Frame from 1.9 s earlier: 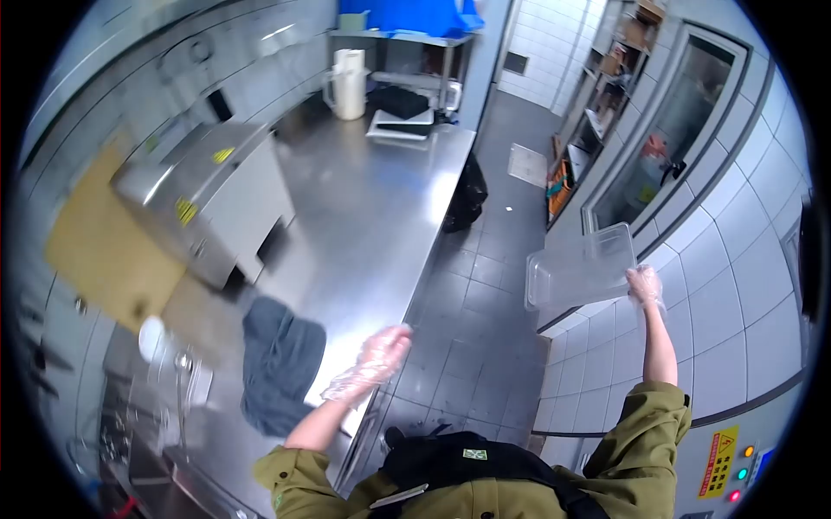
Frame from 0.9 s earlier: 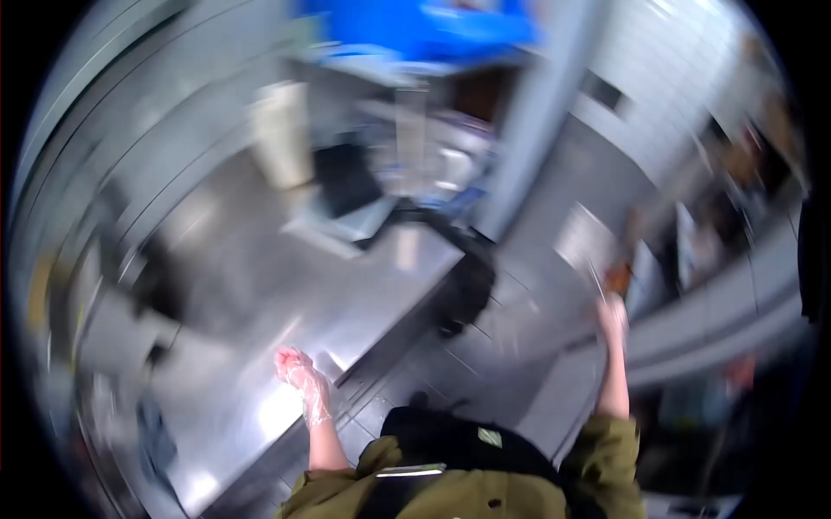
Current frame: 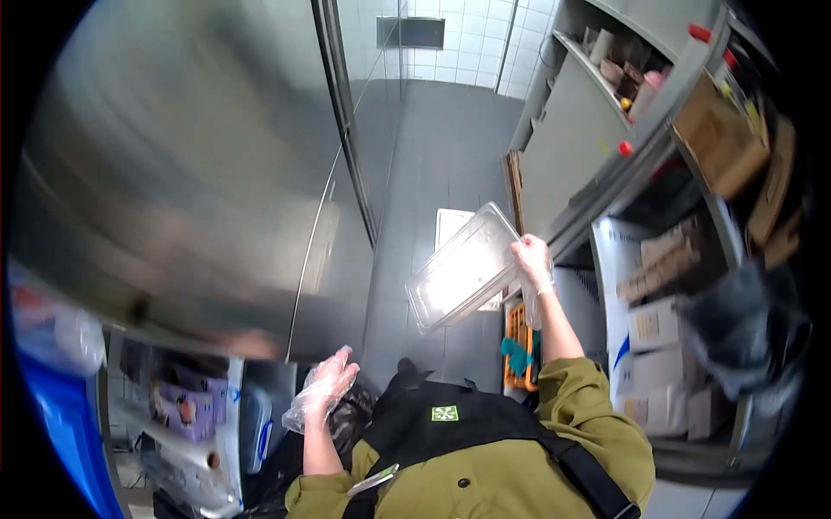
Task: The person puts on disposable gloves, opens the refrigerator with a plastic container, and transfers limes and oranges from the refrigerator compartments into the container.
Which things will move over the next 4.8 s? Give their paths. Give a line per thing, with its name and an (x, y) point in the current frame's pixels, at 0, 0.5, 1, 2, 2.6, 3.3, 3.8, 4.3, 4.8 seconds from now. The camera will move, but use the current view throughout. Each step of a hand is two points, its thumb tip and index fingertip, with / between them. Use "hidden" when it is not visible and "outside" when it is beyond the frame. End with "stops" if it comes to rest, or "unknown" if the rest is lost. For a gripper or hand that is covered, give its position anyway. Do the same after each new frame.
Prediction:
clear plastic container: (464, 269) (506, 133) (466, 52) (448, 13) (426, 15) (387, 21) (385, 12) stops
upper left steel refrigerator door: hidden (385, 4) (385, 4) outside outside outside stops
left hand: (355, 367)/(347, 351) (438, 126)/(437, 131) (416, 36)/(412, 38) outside (482, 6)/(491, 12) (394, 20)/(385, 20) (390, 23)/(378, 25) outside outside
right hand: (516, 246)/(520, 251) (531, 128)/(534, 133) (489, 48)/(492, 52) (459, 5)/(461, 6) (424, 7)/(425, 7) (401, 11)/(403, 12) outside outside outside

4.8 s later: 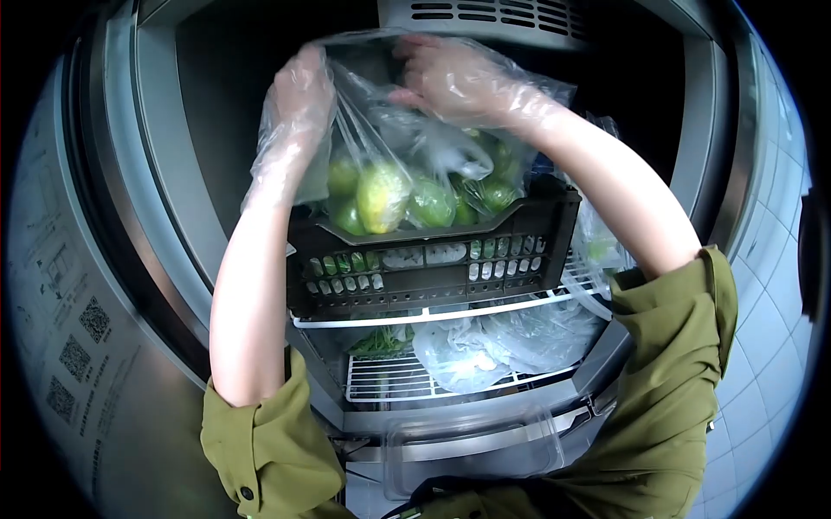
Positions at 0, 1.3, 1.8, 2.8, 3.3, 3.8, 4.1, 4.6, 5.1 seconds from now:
small clear bag of limes: (383, 156) (495, 389) (474, 412) (484, 426) (479, 432) (476, 435) (485, 440) (478, 449) (478, 449)
large clear bag of limes: (487, 175) (487, 175) (487, 175) (487, 175) (487, 175) (487, 175) (487, 175) (444, 183) (475, 174)
left hand: (321, 60)/(320, 54) (448, 433)/(454, 355) (459, 447)/(440, 401) (466, 452)/(467, 422) (449, 484)/(466, 450) (482, 412)/(477, 392) (466, 452)/(470, 422) (327, 198)/(325, 183) (441, 130)/(422, 111)
right hand: (405, 98)/(421, 82) (505, 304)/(503, 292) (512, 415)/(483, 373) (494, 444)/(492, 407) (506, 465)/(491, 428) (517, 463)/(492, 443) (505, 256)/(498, 236) (452, 169)/(449, 163) (445, 108)/(449, 97)

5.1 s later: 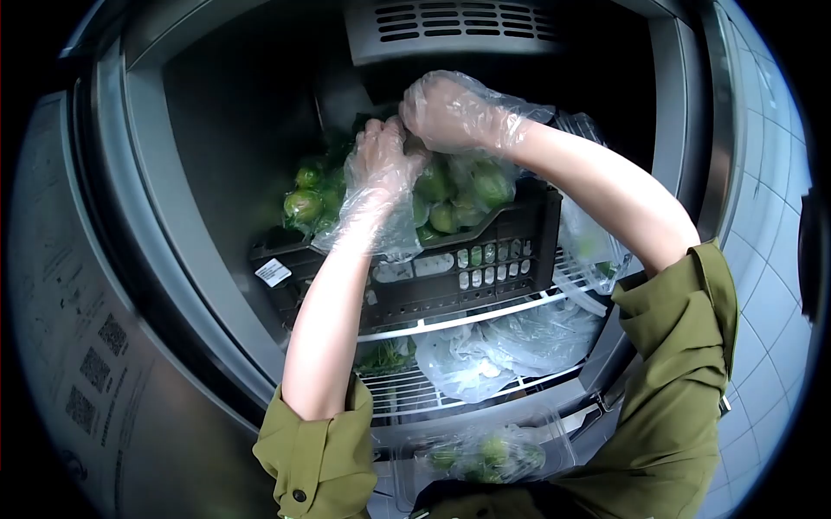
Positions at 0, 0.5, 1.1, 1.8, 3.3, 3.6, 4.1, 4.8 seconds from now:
large clear bag of limes: (454, 184) (431, 200) (443, 198) (423, 194) (434, 198) (421, 210) (414, 218) (397, 238)
left hand: (418, 145)/(399, 129) (400, 156)/(408, 158) (442, 163)/(435, 158) (374, 150)/(371, 138) (395, 201)/(399, 166) (428, 204)/(406, 167) unknown
right hand: (420, 123)/(423, 112) (428, 175)/(438, 178) (440, 162)/(452, 166) (418, 173)/(435, 171) (437, 135)/(432, 129) (450, 202)/(445, 205) unknown

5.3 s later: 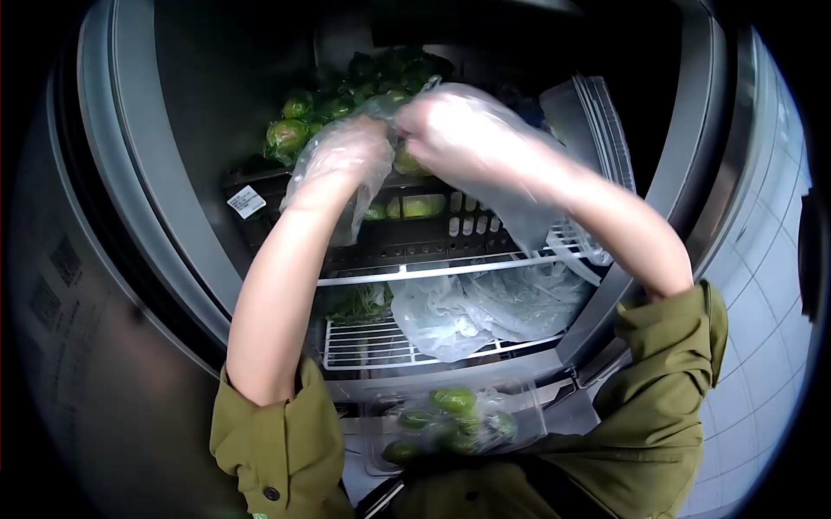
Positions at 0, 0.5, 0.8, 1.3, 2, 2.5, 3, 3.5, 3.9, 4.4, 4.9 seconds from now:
clear plastic container: (452, 423) (452, 423) (452, 423) (454, 419) (451, 423) (446, 426) (464, 430) (493, 472) (548, 500) (611, 472) (618, 493)
small clear bag of limes: (465, 427) (465, 427) (465, 427) (465, 427) (465, 427) (465, 427) (482, 432) (516, 474) (569, 503) (633, 471) (642, 483)
large clear bag of limes: (403, 136) (411, 151) (408, 148) (403, 143) (397, 137) hidden hidden hidden hidden hidden hidden
green lime: (401, 452) (401, 452) (401, 452) (401, 452) (401, 452) (401, 452) (419, 460) (451, 507) outside (574, 506) outside
green lime: hidden (413, 113) (555, 255) (396, 426) (396, 426) (396, 426) (408, 434) (441, 485) (501, 514) (575, 485) outside
green lime: hidden hidden hidden hidden hidden (469, 411) (466, 409) (493, 456) (549, 485) (617, 455) (615, 490)
left hand: (380, 158)/(378, 145) (411, 145)/(411, 105) (377, 245)/(394, 197) (375, 397)/(378, 388) (375, 430)/(363, 435) (372, 433)/(377, 428) (391, 447)/(393, 436) (428, 499)/(429, 494) outside outside outside
right hand: (432, 167)/(425, 159) (414, 143)/(418, 112) (557, 272)/(543, 240) (524, 352)/(512, 322) (410, 167)/(420, 153) (465, 428)/(457, 389) (539, 415)/(539, 414) (571, 448)/(558, 447) (616, 480)/(611, 479) (668, 453)/(663, 453) (650, 446)/(648, 444)

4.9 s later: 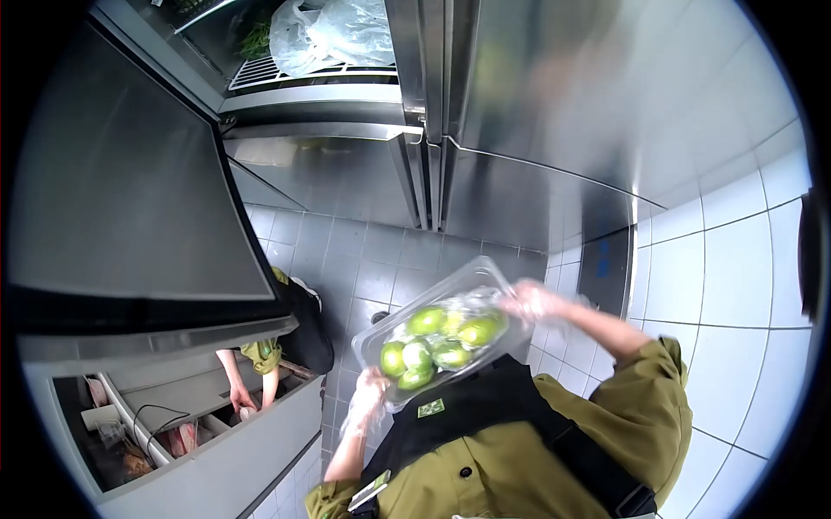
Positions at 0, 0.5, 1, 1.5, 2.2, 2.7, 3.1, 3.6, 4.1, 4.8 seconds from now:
clear plastic container: (441, 335) (371, 369) (379, 365) (374, 368) (378, 370) (379, 369) (380, 371) (393, 381) (369, 375) (388, 368)
upper right steel refrigerator door: (604, 91) (623, 77) (746, 343) outside stops
lower right steel refrigerator door: (519, 201) (519, 201) (519, 201) (531, 206) (510, 379) stops
small clear bag of limes: (456, 340) (383, 363) (391, 362) (386, 366) (391, 364) (388, 364) (395, 369) (406, 385) (383, 377) (401, 370)
green lime: (415, 378) (370, 413) (368, 405) (363, 415) (363, 406) (373, 414) (370, 415) (365, 412) (360, 408) (381, 401)
green lime: (395, 358) (341, 405) (343, 395) (339, 404) (338, 393) (343, 398) (343, 397) (351, 404) (342, 386) (358, 380)
green lime: (427, 320) (351, 364) (358, 357) (354, 362) (357, 356) (359, 359) (367, 363) (387, 378) (372, 363) (384, 352)
black plastic crate of oranges: hidden hidden hidden hidden (517, 207) (471, 186) (435, 193) (473, 182) stops
clear bag of yellow lemons: hidden hidden hidden hidden hidden hidden (529, 85) (529, 85) (503, 71) (497, 96)
left hand: (388, 382)/(385, 382) (335, 426)/(336, 427) (341, 415)/(337, 412) (341, 420)/(338, 420) (334, 414)/(331, 414) (334, 418)/(329, 419) (332, 418)/(327, 414) (333, 413)/(340, 408) (323, 401)/(325, 390) (335, 398)/(337, 389)
right hand: (500, 300)/(510, 299) (428, 149)/(448, 126) (511, 377)/(521, 370) (467, 174)/(479, 164) (500, 404)/(504, 395) (474, 235)/(497, 217) (429, 230)/(449, 228) (510, 108)/(520, 88) (497, 82)/(493, 63) (494, 123)/(499, 110)

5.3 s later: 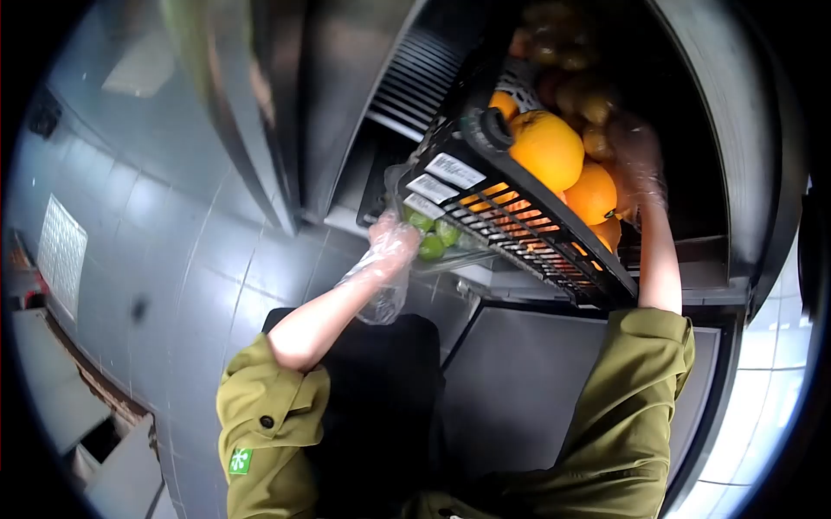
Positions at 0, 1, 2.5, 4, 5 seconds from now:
clear bag of yellow lemons: (584, 104) (619, 128) (621, 167) (584, 148) (585, 145)
left hand: (408, 227)/(403, 218) (558, 339)/(551, 339) (634, 151)/(634, 138) (609, 116)/(604, 101) (427, 206)/(423, 200)
right hand: (615, 121)/(615, 120) (648, 145)/(644, 137) (654, 174)/(651, 160) (611, 166)/(602, 147) (510, 356)/(522, 337)

